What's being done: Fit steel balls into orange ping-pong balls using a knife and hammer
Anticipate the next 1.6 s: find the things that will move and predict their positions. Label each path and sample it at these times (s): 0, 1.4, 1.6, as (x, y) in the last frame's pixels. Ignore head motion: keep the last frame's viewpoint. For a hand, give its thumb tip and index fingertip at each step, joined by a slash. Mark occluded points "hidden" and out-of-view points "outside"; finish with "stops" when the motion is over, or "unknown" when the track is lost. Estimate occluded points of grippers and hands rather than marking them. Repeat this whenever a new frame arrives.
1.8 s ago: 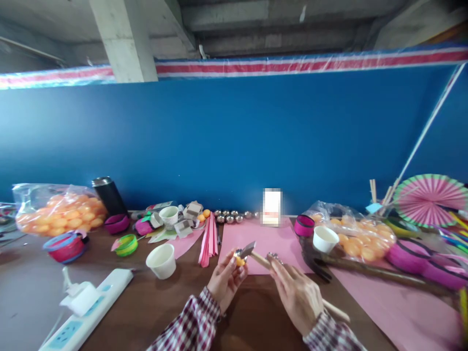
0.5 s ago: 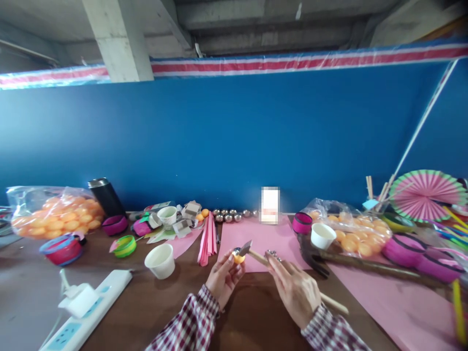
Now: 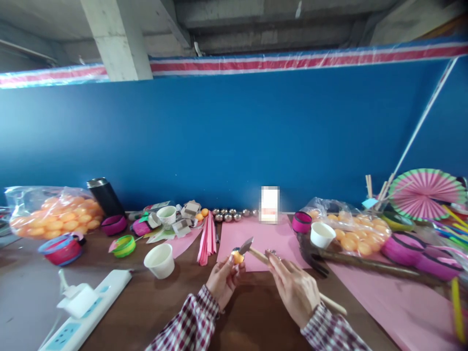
small wooden-handled hammer: (279, 269) (276, 299) (276, 299)
orange ball with metal studs: (237, 256) (213, 287) (213, 287)
left hand: (234, 258)/(235, 258) (209, 295)/(210, 275) (210, 295)/(211, 275)

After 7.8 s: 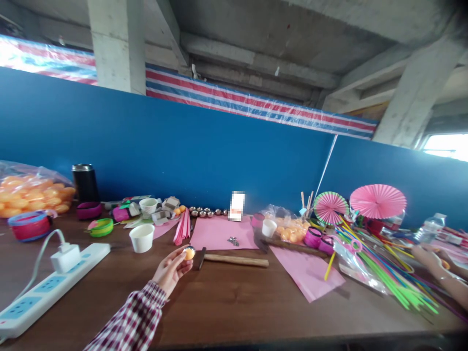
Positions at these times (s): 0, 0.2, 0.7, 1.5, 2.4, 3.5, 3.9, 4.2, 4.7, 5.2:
small wooden-handled hammer: (231, 259) (231, 259) (231, 259) (231, 259) (232, 259) (227, 258) (239, 264) stops
orange ball with metal studs: (189, 253) (190, 253) (200, 244) (197, 251) (187, 248) (187, 250) (189, 249) (190, 250) (201, 252) (203, 254)
small steel stud: hidden hidden hidden hidden hidden hidden (243, 244) (242, 244) (230, 240) (211, 249)
left hand: (187, 254)/(188, 246) (188, 255)/(188, 247) (195, 244)/(198, 242) (193, 247)/(197, 241) (183, 246)/(190, 240) (184, 246)/(190, 240) (185, 247)/(191, 240) (186, 246)/(192, 240) (200, 247)/(202, 240) (202, 251)/(204, 244)

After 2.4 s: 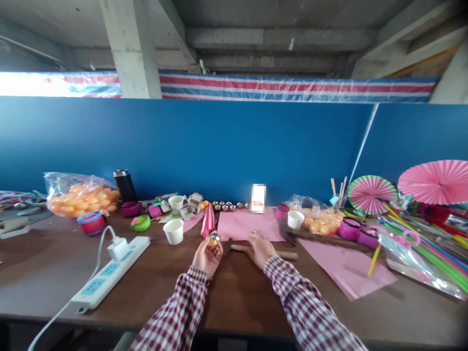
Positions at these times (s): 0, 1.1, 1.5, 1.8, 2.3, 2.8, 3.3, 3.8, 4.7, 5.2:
small wooden-handled hammer: (257, 252) (253, 251) (266, 258) stops
orange ball with metal studs: (214, 241) (213, 243) (215, 242) (216, 242) (226, 244) (229, 246) stops
small steel stud: hidden hidden (268, 236) (266, 236) (253, 232) (236, 242) (236, 243) (236, 243) (235, 244) hidden
left hand: (210, 239)/(215, 233) (210, 239)/(215, 233) (212, 239)/(216, 234) (212, 239)/(216, 233) (225, 240)/(226, 233) (228, 244)/(228, 236) stops
right hand: (246, 245)/(246, 240) (248, 244)/(246, 240) (270, 236)/(267, 236) (268, 237)/(266, 238) (258, 230)/(257, 231) (240, 242)/(241, 244) stops

